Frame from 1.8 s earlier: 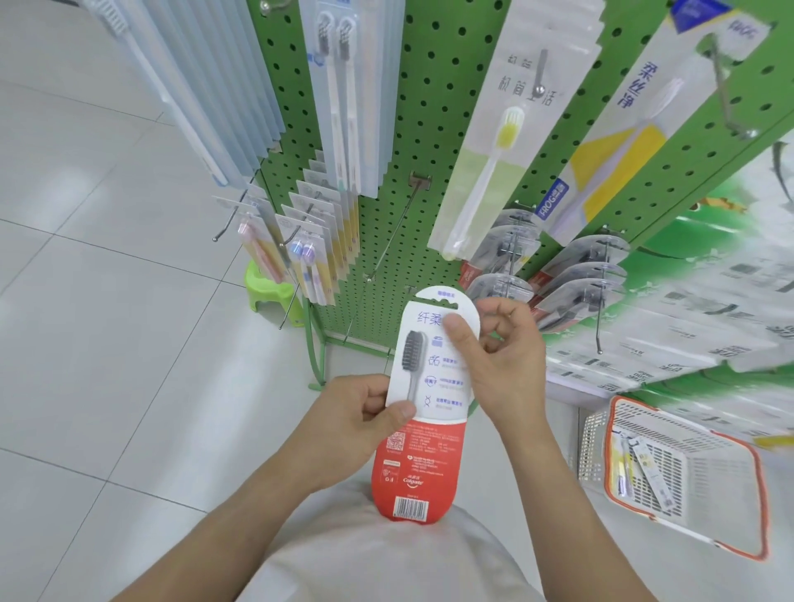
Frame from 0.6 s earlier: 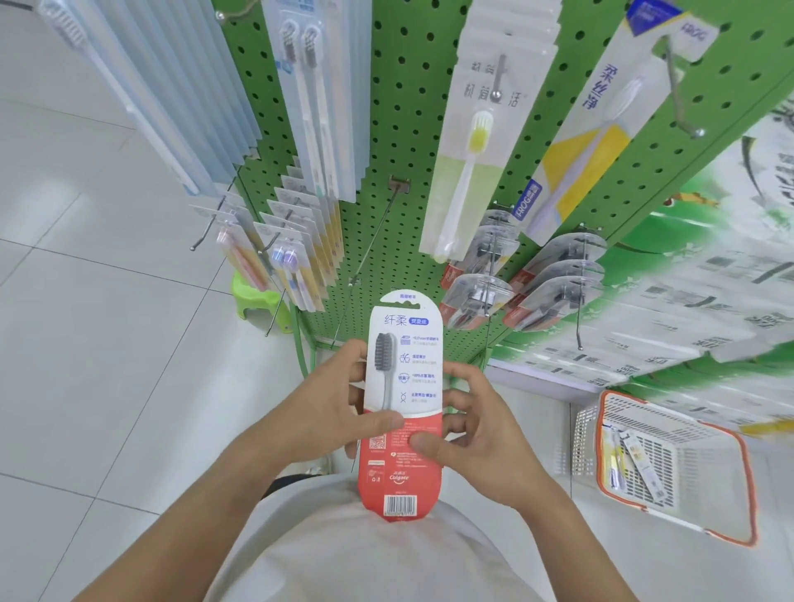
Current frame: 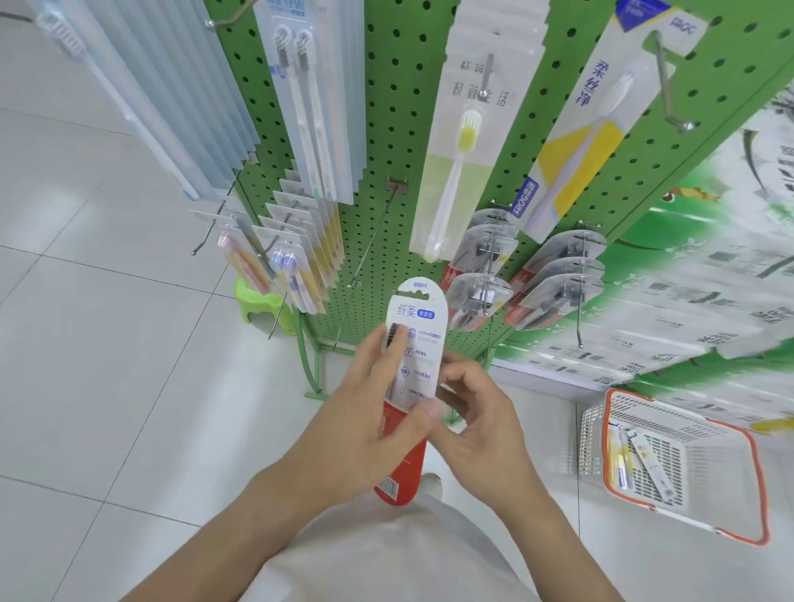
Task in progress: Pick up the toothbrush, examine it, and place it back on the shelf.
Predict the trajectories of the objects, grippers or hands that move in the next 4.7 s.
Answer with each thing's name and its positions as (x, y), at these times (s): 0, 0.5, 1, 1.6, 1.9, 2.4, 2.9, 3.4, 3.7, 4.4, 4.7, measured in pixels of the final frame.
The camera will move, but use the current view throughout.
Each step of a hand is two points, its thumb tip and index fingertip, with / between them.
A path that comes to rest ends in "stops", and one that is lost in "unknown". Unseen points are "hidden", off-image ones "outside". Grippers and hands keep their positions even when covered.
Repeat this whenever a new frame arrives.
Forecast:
red and white Colgate toothbrush twin pack: (411, 391) (416, 379) (457, 384) (473, 355) (475, 324) (465, 314) (470, 310) (466, 314) (466, 313) (473, 306) (473, 306)
red and white Colgate toothbrush twin pack: (480, 249) (480, 249) (480, 249) (480, 249) (480, 249) (480, 249) (482, 253) (467, 257) (450, 269) (380, 353) (373, 386)
left hand: (437, 398)/(405, 321) (406, 357)/(416, 352) (445, 351)/(462, 287) (461, 342)/(464, 279) (442, 326)/(466, 275) (426, 275)/(431, 273) (453, 274)/(453, 282) (436, 279)/(436, 275) (421, 291)/(422, 287) (359, 359)/(363, 349) (353, 384)/(358, 377)
right hand: (410, 403)/(424, 386) (417, 403)/(429, 367) (483, 360)/(508, 319) (489, 347)/(503, 308) (501, 309)/(503, 298) (499, 303)/(501, 304) (500, 303)/(501, 308) (500, 298)/(499, 303) (501, 297)/(500, 303) (448, 360)/(444, 351) (391, 336)/(403, 315)

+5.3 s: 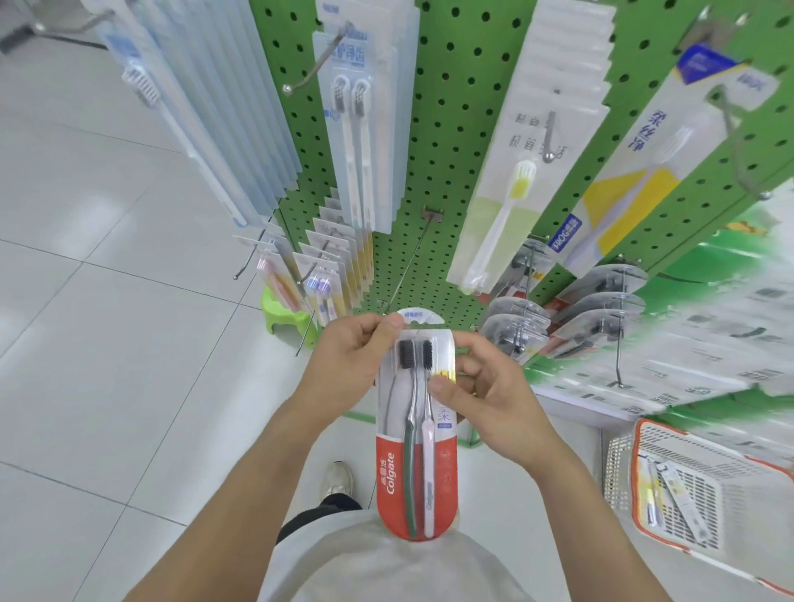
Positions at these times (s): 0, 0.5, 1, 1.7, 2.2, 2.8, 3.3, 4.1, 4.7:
red and white Colgate toothbrush twin pack: (417, 425) (444, 452) (451, 450) (456, 438) (453, 427) (460, 421) (442, 407) (439, 431) (448, 447)
left hand: (403, 308)/(404, 339) (410, 368)/(407, 326) (441, 405)/(436, 328) (449, 392)/(438, 318) (447, 381)/(418, 319) (458, 410)/(434, 363) (441, 400)/(400, 353) (424, 403)/(403, 353) (434, 417)/(428, 358)
right hand: (429, 378)/(431, 343) (446, 400)/(447, 364) (470, 397)/(468, 338) (462, 400)/(461, 372) (447, 439)/(442, 401) (442, 467)/(447, 407) (444, 509)/(435, 421) (451, 409)/(467, 364) (426, 390)/(460, 355)

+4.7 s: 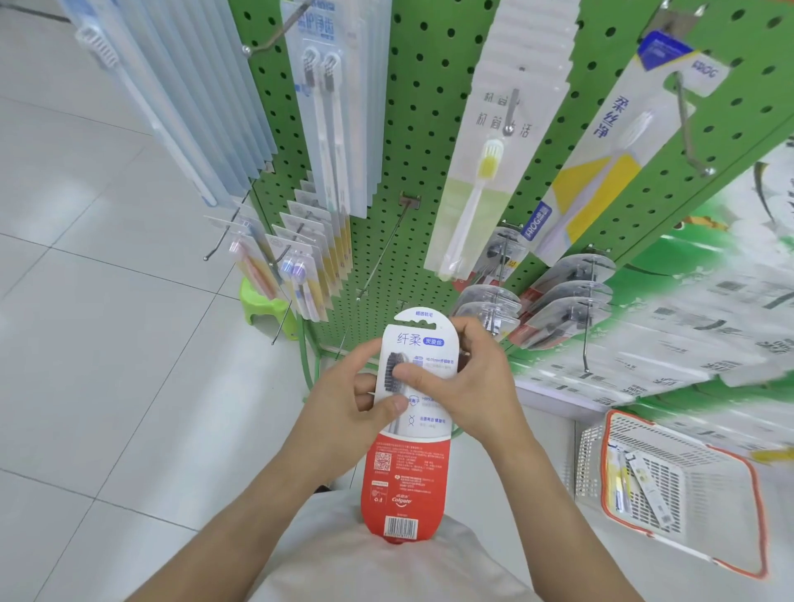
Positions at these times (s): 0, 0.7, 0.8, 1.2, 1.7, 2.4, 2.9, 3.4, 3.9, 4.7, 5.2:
red and white Colgate toothbrush twin pack: (412, 423) (407, 433) (406, 431) (401, 425) (398, 397) (415, 409) (470, 402) (476, 384) (485, 336) (497, 336) (498, 338)
left hand: (403, 399)/(399, 341) (398, 429)/(395, 350) (399, 436)/(397, 350) (394, 428)/(388, 355) (404, 414)/(389, 331) (406, 385)/(420, 385) (462, 367)/(477, 310) (470, 369)/(468, 306) (484, 348)/(466, 295) (496, 332)/(497, 296) (495, 332)/(495, 292)
right hand: (397, 372)/(431, 338) (399, 455)/(424, 368) (397, 476)/(421, 370) (381, 509)/(413, 374) (405, 434)/(402, 386) (438, 402)/(456, 366) (499, 376)/(515, 338) (503, 368)/(511, 337) (512, 331)/(509, 332) (512, 284)/(504, 276) (499, 282)/(508, 280)

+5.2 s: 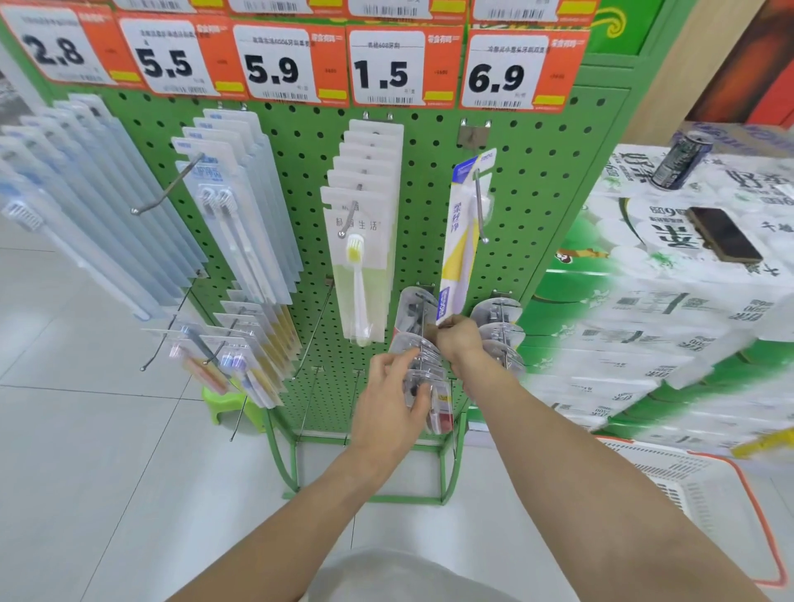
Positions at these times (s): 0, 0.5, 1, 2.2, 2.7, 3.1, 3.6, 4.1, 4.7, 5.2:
red and white Colgate toothbrush twin pack: (427, 389) (425, 393) (424, 390) (420, 378) (424, 370) (410, 363) (398, 367) stops
red and white Colgate toothbrush twin pack: (419, 317) (419, 342) (450, 375) (481, 426) (477, 426) (471, 426) (411, 488) (394, 502) (388, 506) (387, 501)
left hand: (424, 384)/(417, 347) (424, 383)/(416, 347) (425, 382)/(417, 348) (430, 378)/(416, 376) (444, 389)/(417, 343) (415, 379)/(417, 352) (399, 369)/(410, 382) (376, 396)/(388, 369) (380, 455)/(385, 376) (383, 470)/(367, 374)
right hand: (428, 336)/(434, 333) (423, 332)/(424, 330) (454, 341)/(450, 347) (510, 399)/(511, 397) (503, 402)/(503, 400) (501, 392)/(500, 391) (441, 389)/(445, 420) (423, 397)/(421, 391) (414, 449)/(410, 395) (409, 471)/(413, 397)

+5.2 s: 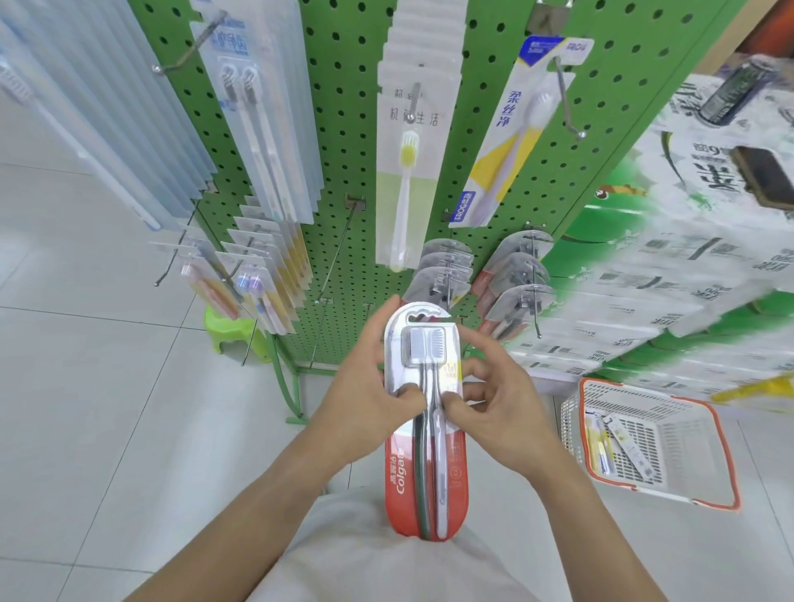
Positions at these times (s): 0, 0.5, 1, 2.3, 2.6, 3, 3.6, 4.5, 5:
red and white Colgate toothbrush twin pack: (426, 420) (431, 419) (440, 407) (420, 394) (417, 387) (408, 385) (391, 379) (415, 412) (412, 410)
left hand: (417, 393)/(403, 297) (421, 396)/(410, 304) (423, 420)/(420, 364) (425, 349)/(420, 345) (425, 362)/(393, 339) (400, 352)/(383, 340) (394, 343)/(403, 352) (388, 379)/(401, 366) (384, 375)/(395, 371)
right hand: (440, 395)/(449, 324) (450, 401)/(457, 330) (460, 381)/(449, 382) (442, 430)/(432, 406) (418, 426)/(425, 394) (428, 459)/(416, 390) (395, 463)/(395, 398) (398, 367)/(440, 329) (425, 363)/(436, 336)

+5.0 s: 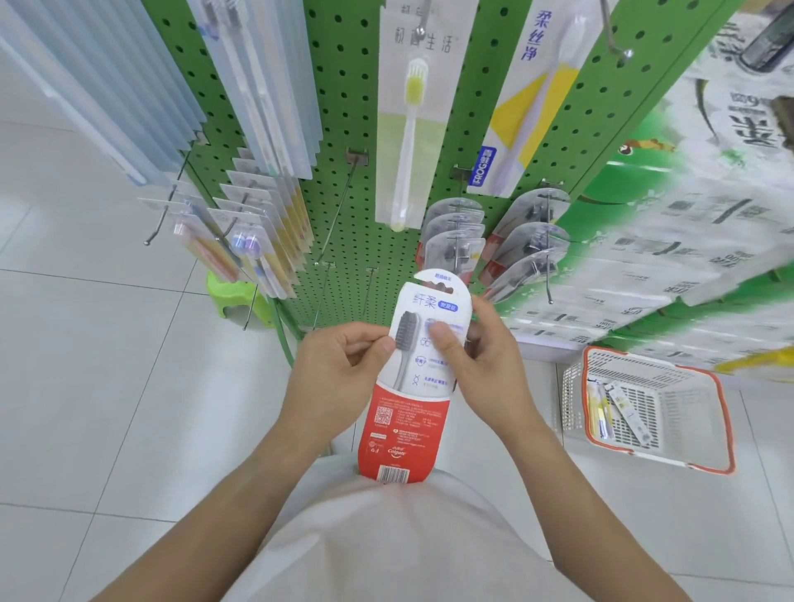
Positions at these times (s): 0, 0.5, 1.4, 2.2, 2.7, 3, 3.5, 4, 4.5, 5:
red and white Colgate toothbrush twin pack: (416, 376) (401, 341) (411, 364) (414, 347) (446, 354) (443, 348) (445, 342) (446, 311) (454, 277) (443, 283)
left hand: (388, 340)/(399, 336) (361, 313)/(364, 303) (410, 373)/(389, 310) (422, 336)/(418, 346) (447, 310)/(442, 253) (451, 310)/(450, 258) (446, 318)/(446, 270) (444, 295)/(443, 253) (449, 292)/(450, 232) (452, 339)/(437, 325)
right hand: (430, 328)/(442, 300) (402, 399)/(406, 365) (417, 391)/(410, 359) (434, 370)/(451, 336) (467, 339)/(470, 323) (464, 340)/(463, 324) (464, 339)/(467, 345) (461, 318)/(458, 316) (550, 297)/(562, 281) (526, 280)/(544, 276)

